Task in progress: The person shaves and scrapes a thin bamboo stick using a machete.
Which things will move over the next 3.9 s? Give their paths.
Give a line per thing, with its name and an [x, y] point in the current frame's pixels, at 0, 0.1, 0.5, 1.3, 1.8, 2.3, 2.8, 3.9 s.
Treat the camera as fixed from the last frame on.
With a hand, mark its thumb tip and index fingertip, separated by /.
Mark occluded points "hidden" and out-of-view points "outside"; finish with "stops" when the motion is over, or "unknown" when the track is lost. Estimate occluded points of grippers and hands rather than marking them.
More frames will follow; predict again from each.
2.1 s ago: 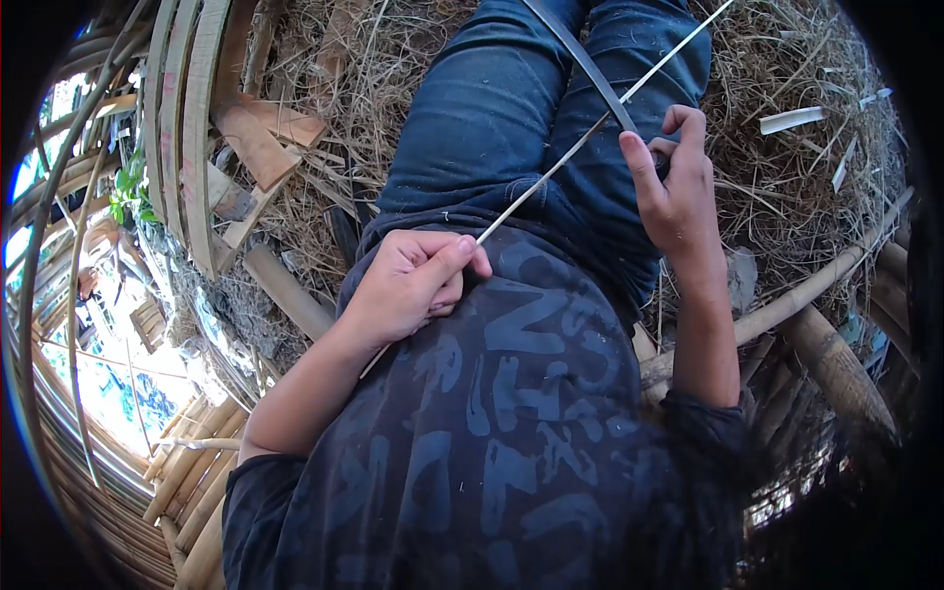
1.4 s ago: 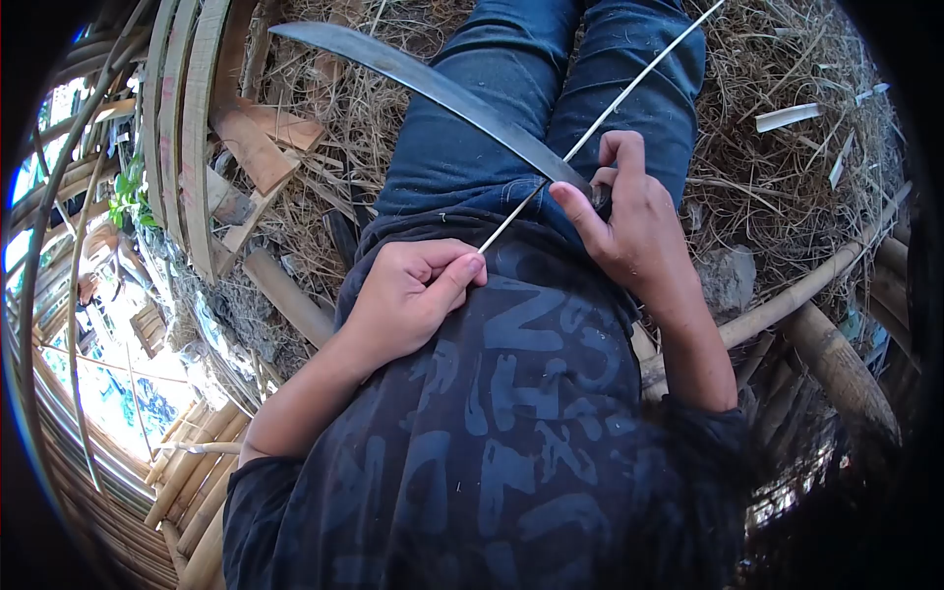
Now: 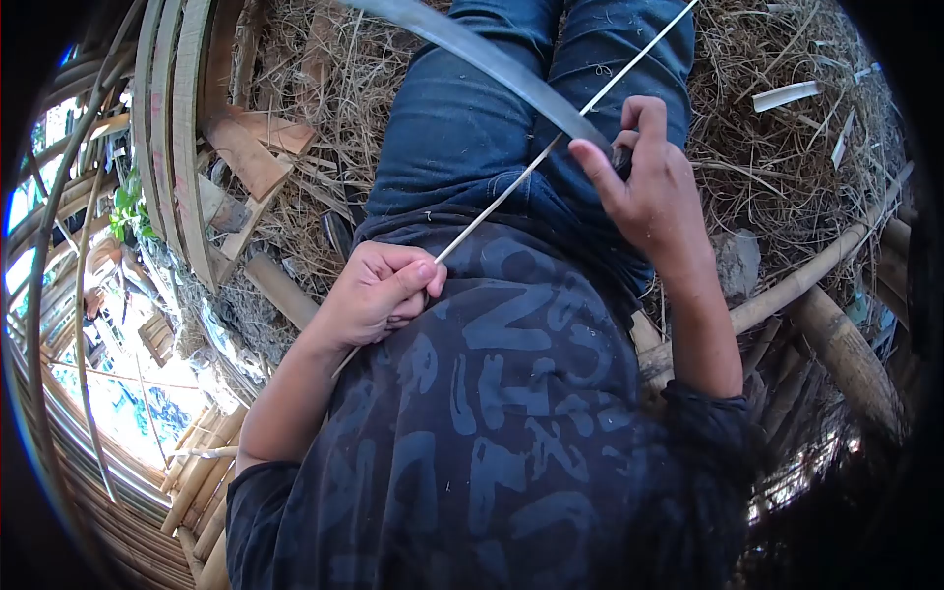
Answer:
steel machete: [490, 59] [503, 51] [516, 49] [593, 24] [579, 27] [505, 18] [391, 77] [457, 49]
thin bamboo stick: [516, 183] [518, 179] [511, 177] [508, 169] [511, 159] [532, 113] [510, 119] [514, 141]
left hand: [431, 263]/[433, 297] [429, 257]/[427, 296] [420, 250]/[415, 291] [413, 256]/[410, 293] [411, 244]/[405, 283] [427, 235]/[437, 258] [433, 229]/[446, 246] [438, 239]/[448, 254]
right hand: [579, 144]/[630, 123] [581, 139]/[634, 120] [588, 132]/[640, 114] [635, 86]/[682, 89] [629, 110]/[678, 106] [596, 121]/[639, 97] [501, 174]/[551, 123] [529, 146]/[590, 117]

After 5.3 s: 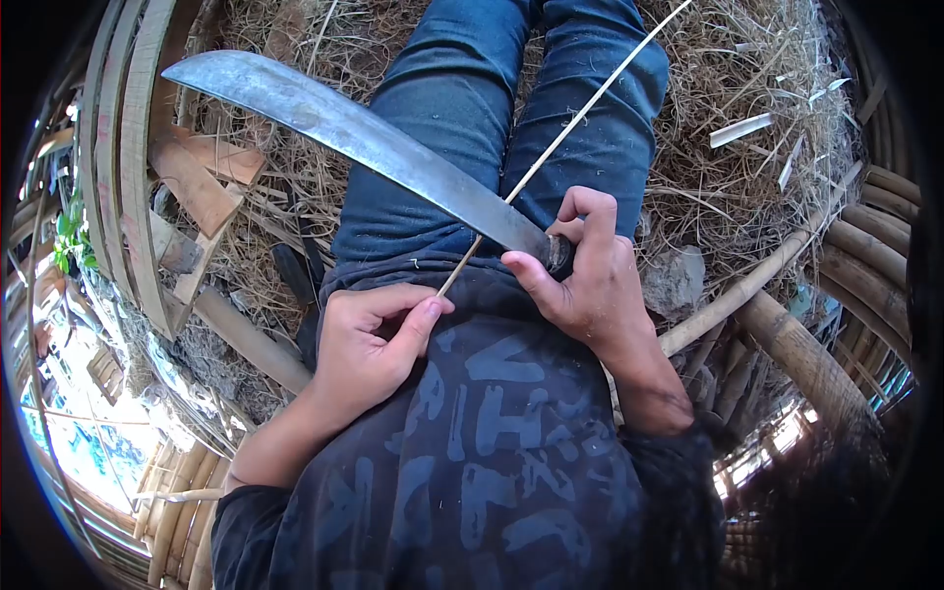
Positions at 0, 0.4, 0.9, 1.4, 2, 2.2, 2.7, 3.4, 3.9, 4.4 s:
steel machete: [376, 145] [373, 164] [392, 137] [420, 99] [512, 92] [414, 105] [367, 144] [460, 113] [446, 114] [404, 121]
thin bamboo stick: [513, 195] [523, 210] [540, 206] [556, 199] [539, 209] [518, 220] [513, 218] [506, 218] [511, 225] [511, 234]
left hand: [431, 302]/[442, 308] [447, 308]/[452, 310] [451, 308]/[461, 310] [454, 309]/[464, 318] [451, 303]/[458, 314] [449, 300]/[461, 313] [447, 284]/[461, 302] [447, 291]/[454, 315] [452, 300]/[464, 315] [453, 307]/[463, 321]
right hand: [502, 261]/[566, 203] [501, 273]/[568, 212] [521, 253]/[581, 204] [537, 241]/[594, 203] [556, 202]/[604, 177] [536, 225]/[587, 186] [495, 267]/[547, 217] [527, 219]/[583, 189] [521, 226]/[575, 195] [519, 238]/[578, 195]

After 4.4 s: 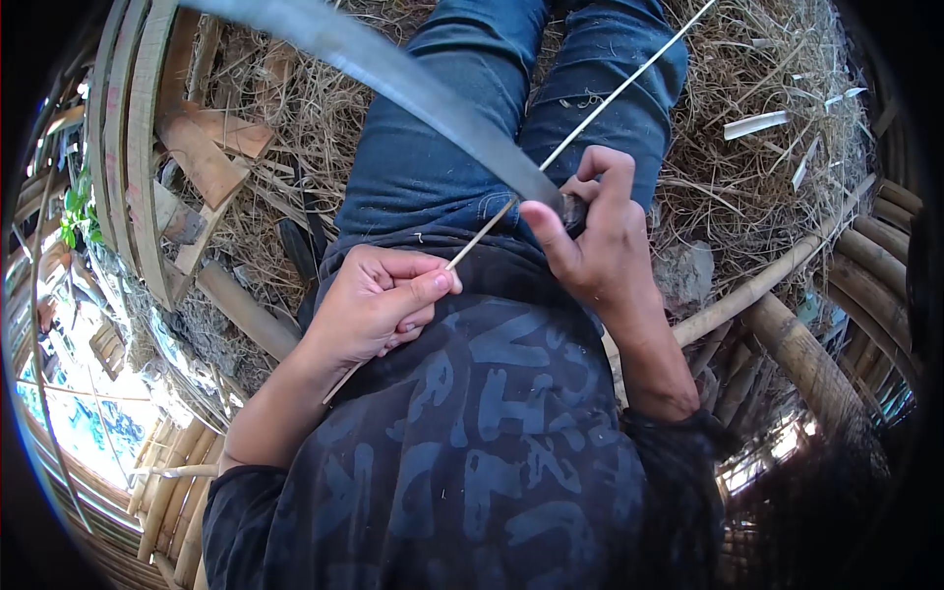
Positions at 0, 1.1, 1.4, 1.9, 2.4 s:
steel machete: [406, 84] [400, 123] [398, 129] [433, 86] [394, 123]
thin bamboo stick: [512, 204] [531, 189] [532, 191] [520, 195] [531, 191]
right hand: [520, 207]/[584, 167] [521, 233]/[574, 191] [518, 234]/[573, 191] [536, 204]/[585, 178] [524, 234]/[577, 195]

